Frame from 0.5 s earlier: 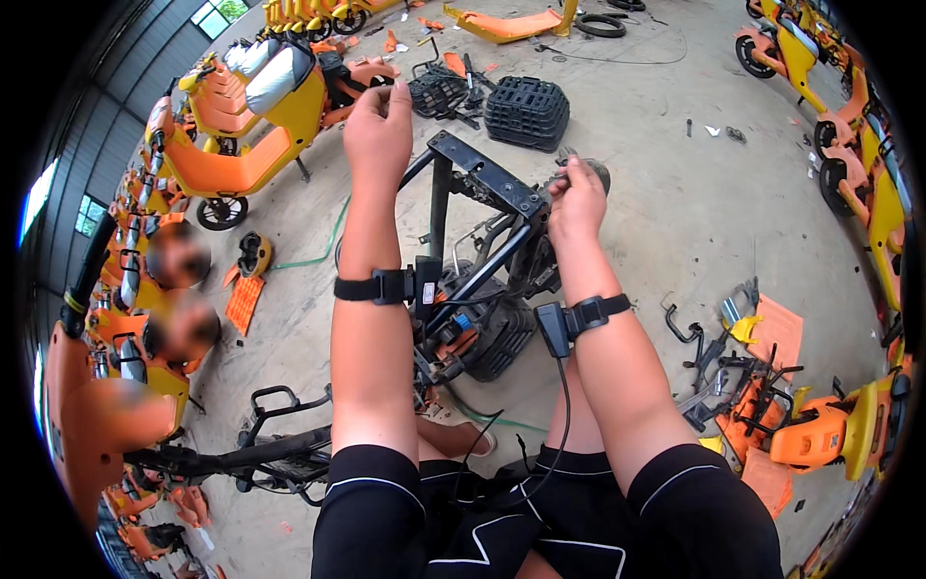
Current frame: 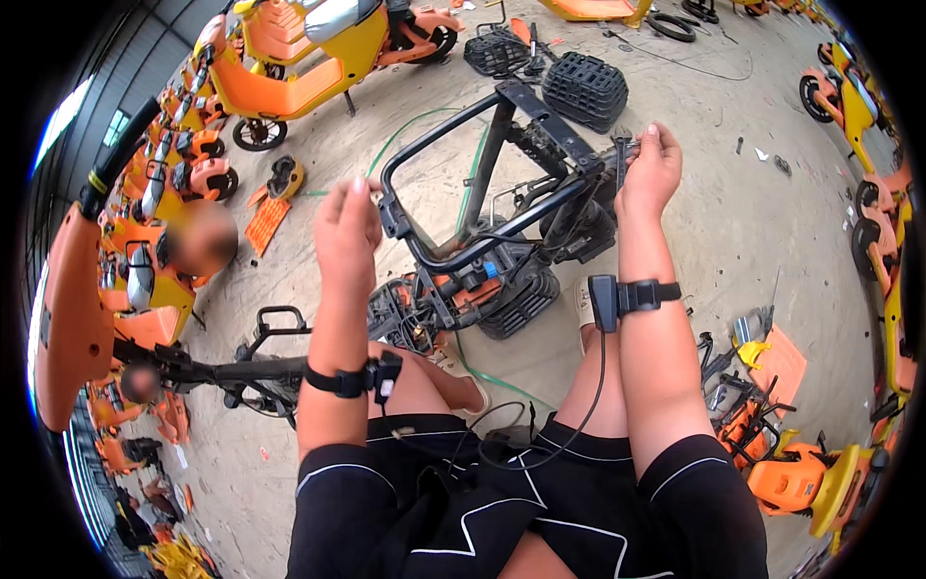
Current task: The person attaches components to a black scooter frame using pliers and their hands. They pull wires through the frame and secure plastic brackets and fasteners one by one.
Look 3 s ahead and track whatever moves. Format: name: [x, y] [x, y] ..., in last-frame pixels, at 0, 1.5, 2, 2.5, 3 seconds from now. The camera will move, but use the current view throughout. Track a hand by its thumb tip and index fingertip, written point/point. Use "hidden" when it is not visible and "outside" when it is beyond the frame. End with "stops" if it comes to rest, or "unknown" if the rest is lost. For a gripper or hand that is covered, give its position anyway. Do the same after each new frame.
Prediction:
bunch of dark bolts: [624, 153] [429, 353] [419, 331] [406, 334] [412, 346]
left hand: [355, 182]/[373, 189] [399, 327]/[434, 321] [383, 311]/[416, 299] [372, 321]/[402, 305] [392, 325]/[422, 317]
right hand: [649, 128]/[647, 126] [450, 324]/[438, 316] [458, 335]/[448, 334] [420, 351]/[423, 332] [428, 330]/[437, 335]

